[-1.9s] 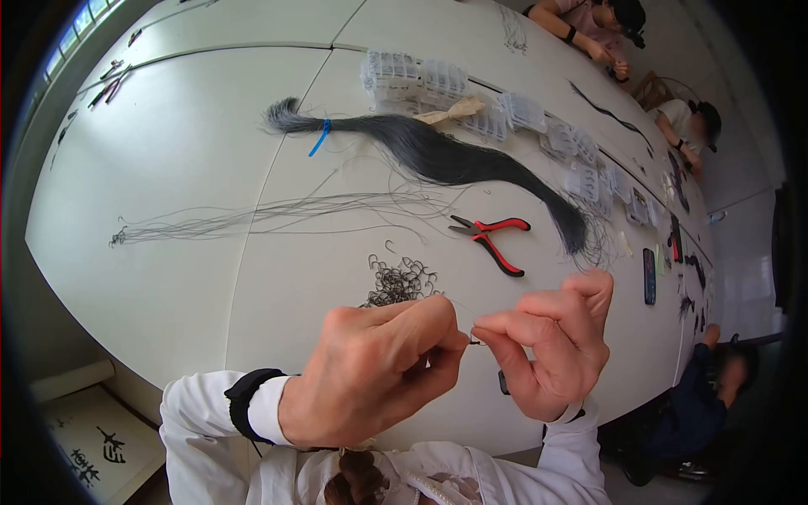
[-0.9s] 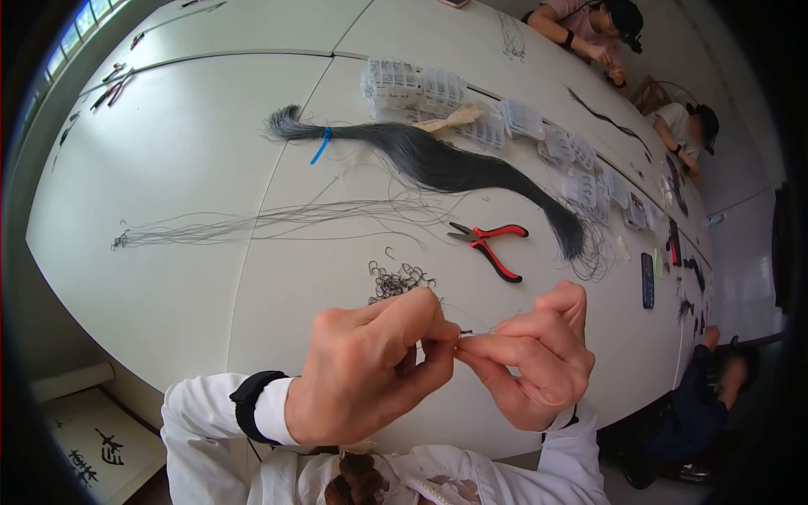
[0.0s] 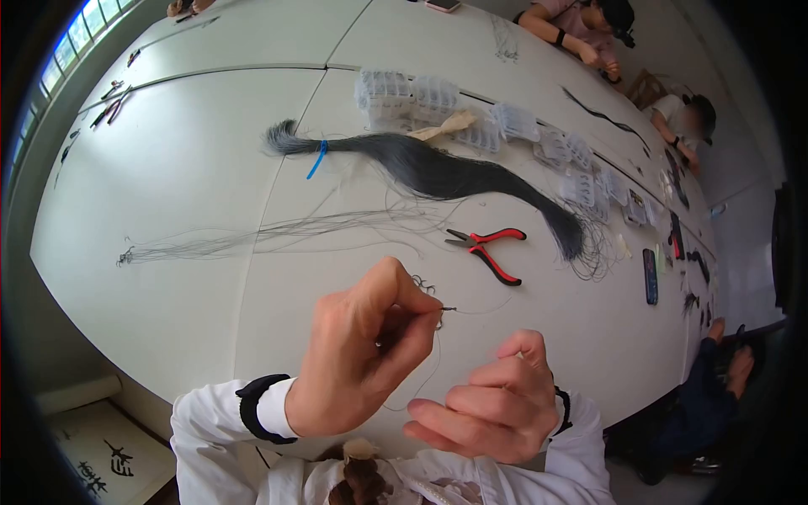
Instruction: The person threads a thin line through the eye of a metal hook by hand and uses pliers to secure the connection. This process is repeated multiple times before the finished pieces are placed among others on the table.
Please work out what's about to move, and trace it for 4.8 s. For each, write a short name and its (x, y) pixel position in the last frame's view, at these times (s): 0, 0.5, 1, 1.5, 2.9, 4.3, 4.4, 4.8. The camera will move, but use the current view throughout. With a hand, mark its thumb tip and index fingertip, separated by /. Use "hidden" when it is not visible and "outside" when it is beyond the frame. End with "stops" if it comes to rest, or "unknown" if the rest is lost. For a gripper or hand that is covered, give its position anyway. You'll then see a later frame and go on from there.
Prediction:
small metal hook: (446, 309) (464, 335) (467, 331) (463, 334) (464, 343) (459, 353) (459, 355) (457, 344)
single thin line: (436, 364) (501, 343) (511, 333) (511, 332) (477, 342) (444, 352) (441, 355) (480, 339)
left hand: (419, 319)/(417, 318) (432, 339)/(443, 339) (432, 338)/(445, 326) (447, 345)/(454, 329) (431, 350)/(444, 346) (448, 366)/(447, 356) (450, 363)/(446, 356) (441, 352)/(436, 347)
right hand: (432, 410)/(421, 405) (469, 353)/(475, 321) (477, 335)/(485, 327) (468, 338)/(481, 327) (477, 345)/(481, 340) (470, 354)/(480, 337) (470, 354)/(478, 340) (481, 356)/(493, 317)

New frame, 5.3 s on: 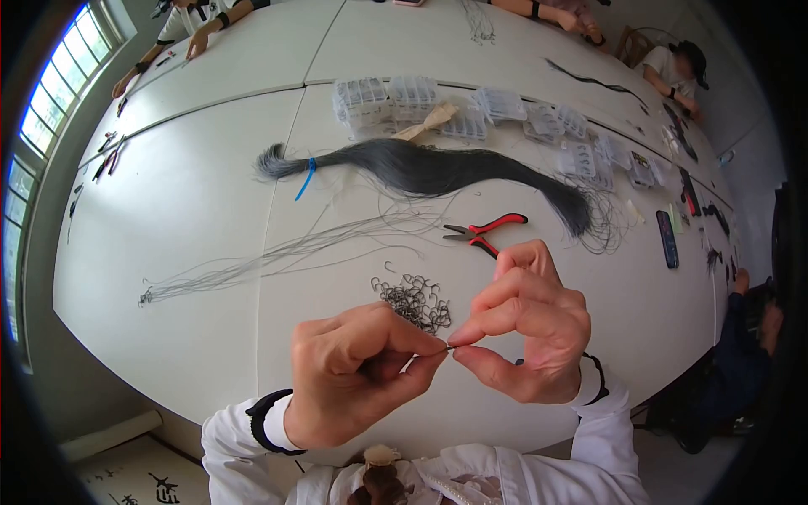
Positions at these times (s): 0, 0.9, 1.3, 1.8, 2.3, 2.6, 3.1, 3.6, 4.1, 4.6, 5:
small metal hook: (448, 348) (453, 343) (443, 329) (397, 287) (377, 287) (372, 260) (414, 306) (440, 329) (443, 334) (450, 335) (455, 328)
single thin line: (427, 355) (431, 352) (465, 329) (433, 278) (419, 275) (422, 349) (465, 368) (471, 289) (457, 329) (452, 334) (457, 327)
left hand: (432, 356)/(423, 355) (440, 363)/(429, 353) (431, 338)/(423, 333) (384, 299)/(374, 300) (365, 300)/(362, 293) (358, 265)/(354, 271) (404, 311)/(391, 316) (428, 340)/(415, 340) (430, 347)/(418, 343) (429, 348)/(429, 337) (431, 346)/(433, 336)
right hand: (461, 349)/(461, 335) (469, 343)/(469, 334) (456, 340)/(466, 322) (389, 362)/(385, 330) (368, 346)/(372, 331) (473, 407)/(477, 402) (511, 409)/(512, 408) (533, 321)/(535, 282) (461, 350)/(432, 295) (459, 331)/(464, 329) (464, 330)/(471, 325)

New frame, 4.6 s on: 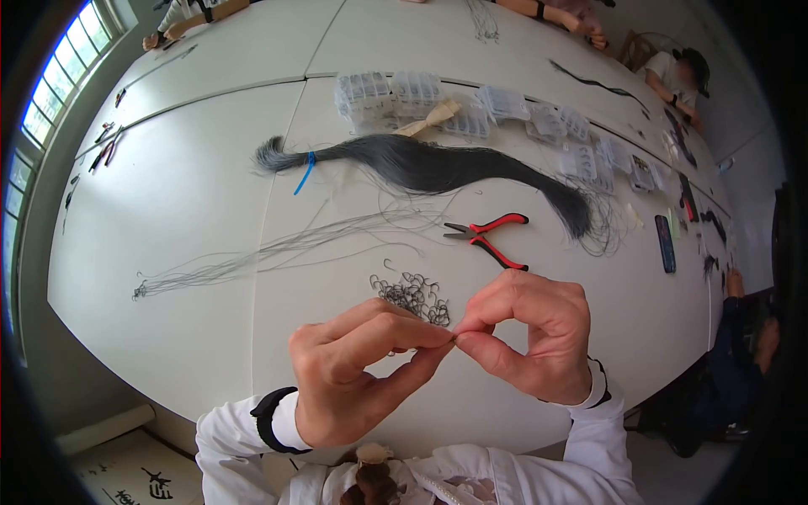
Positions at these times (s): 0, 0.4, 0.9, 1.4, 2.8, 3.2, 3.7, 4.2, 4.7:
small metal hook: (454, 337) (459, 330) (453, 333) (444, 335) (472, 368) (469, 372) (469, 370) (464, 361) (455, 351)
single thin line: (457, 336) (462, 329) (456, 333) (478, 334) (469, 357) (502, 358) (496, 356) (485, 355) (459, 349)
left hand: (432, 350)/(433, 338) (435, 348)/(437, 338) (434, 341)/(434, 341) (428, 337)/(427, 340) (433, 378)/(442, 375) (433, 378)/(442, 375) (443, 374)/(443, 376) (437, 366)/(438, 356) (423, 351)/(433, 350)
right hand: (463, 333)/(470, 331) (469, 331)/(476, 327) (458, 342)/(469, 329) (443, 355)/(449, 341) (470, 352)/(479, 337) (460, 371)/(466, 363) (452, 369)/(456, 364) (446, 382)/(442, 361) (458, 367)/(462, 345)

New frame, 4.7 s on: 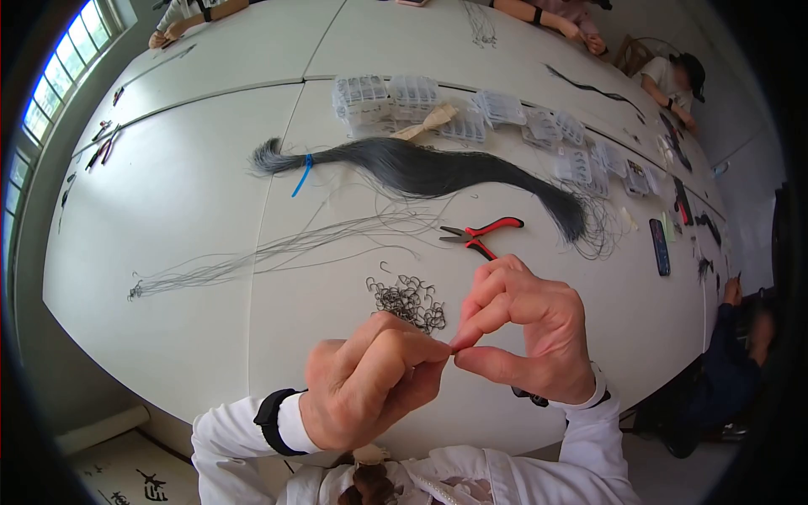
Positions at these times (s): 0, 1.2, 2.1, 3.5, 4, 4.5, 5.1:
small metal hook: (453, 351) (448, 348) (451, 354) (448, 350) (430, 325) (381, 255) (367, 230)
single thin line: (457, 350) (468, 340) (454, 352) (451, 348) (443, 326) (395, 367) (320, 383)
left hand: (421, 352)/(431, 351) (428, 359)/(422, 355) (426, 363)/(429, 354) (434, 357)/(430, 350) (424, 331)/(404, 329) (377, 256)/(362, 265) (365, 233)/(354, 240)
right hand: (456, 368)/(460, 346) (470, 357)/(472, 321) (460, 360)/(467, 348) (459, 349)/(468, 347) (447, 332)/(448, 270) (414, 411)/(418, 403) (389, 489)/(356, 486)

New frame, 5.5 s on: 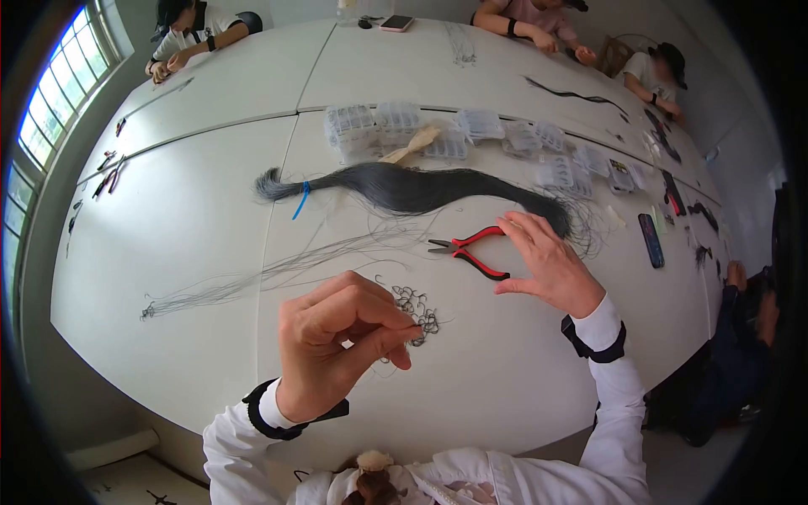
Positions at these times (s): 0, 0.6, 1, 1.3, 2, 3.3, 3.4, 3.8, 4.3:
red and black pliers: (465, 249) (470, 248) (503, 323) (499, 327) (501, 328) (610, 266) (628, 258) (679, 250) (699, 254)
small metal hook: (419, 328) (420, 329) (413, 323) (408, 319) (409, 316) (402, 317) (400, 317) (399, 317) (404, 327)
single thin line: (439, 323) (443, 327) (441, 325) (440, 324) (442, 320) (492, 279) (498, 276) (536, 276) (549, 288)
left hand: (409, 333)/(397, 331) (407, 330)/(403, 328) (403, 328)/(393, 321) (405, 326)/(394, 319) (408, 323)/(392, 320) (401, 322)/(381, 326) (400, 322)/(379, 325) (396, 325)/(377, 326) (399, 337)/(385, 338)
right hand: (500, 284)/(505, 222) (487, 272)/(482, 234) (535, 340)/(491, 325) (531, 343)/(484, 331) (532, 338)/(493, 333) (628, 272)/(603, 267) (644, 267)/(623, 259) (684, 251)/(677, 254) (700, 253)/(698, 253)

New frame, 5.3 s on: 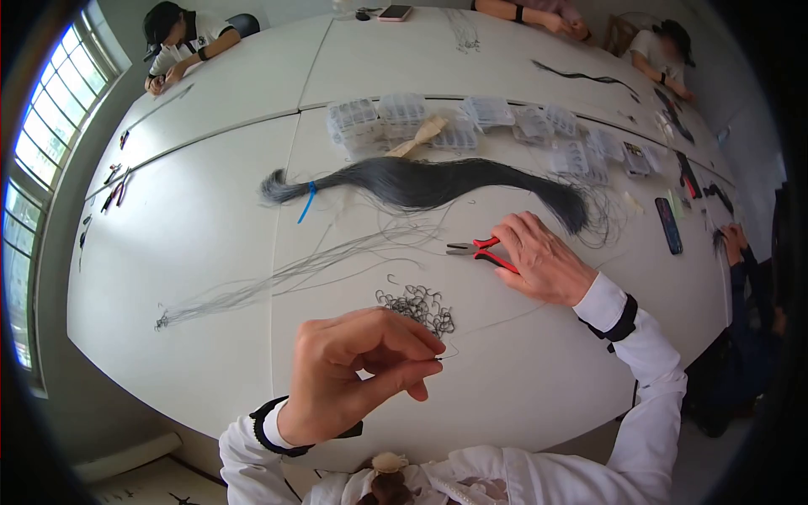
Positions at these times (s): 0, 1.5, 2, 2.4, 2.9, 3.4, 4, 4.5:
small metal hook: (441, 359) (445, 341) (442, 334) (440, 335) (440, 333) (442, 339) (439, 345) (438, 344)
single thin line: (505, 321) (574, 273) (561, 271) (558, 269) (560, 270) (568, 268) (569, 265) (576, 263)
left hand: (427, 371)/(418, 367) (428, 356)/(420, 348) (425, 336)/(421, 340) (423, 337)/(414, 344) (425, 353)/(426, 329) (427, 347)/(426, 336) (418, 348)/(422, 344) (422, 350)/(423, 345)
right hand: (504, 270)/(504, 240) (453, 340)/(451, 336) (456, 328)/(462, 332) (454, 329)/(456, 335) (449, 328)/(454, 334) (447, 340)/(449, 338) (456, 347)/(454, 345) (461, 345)/(462, 345)

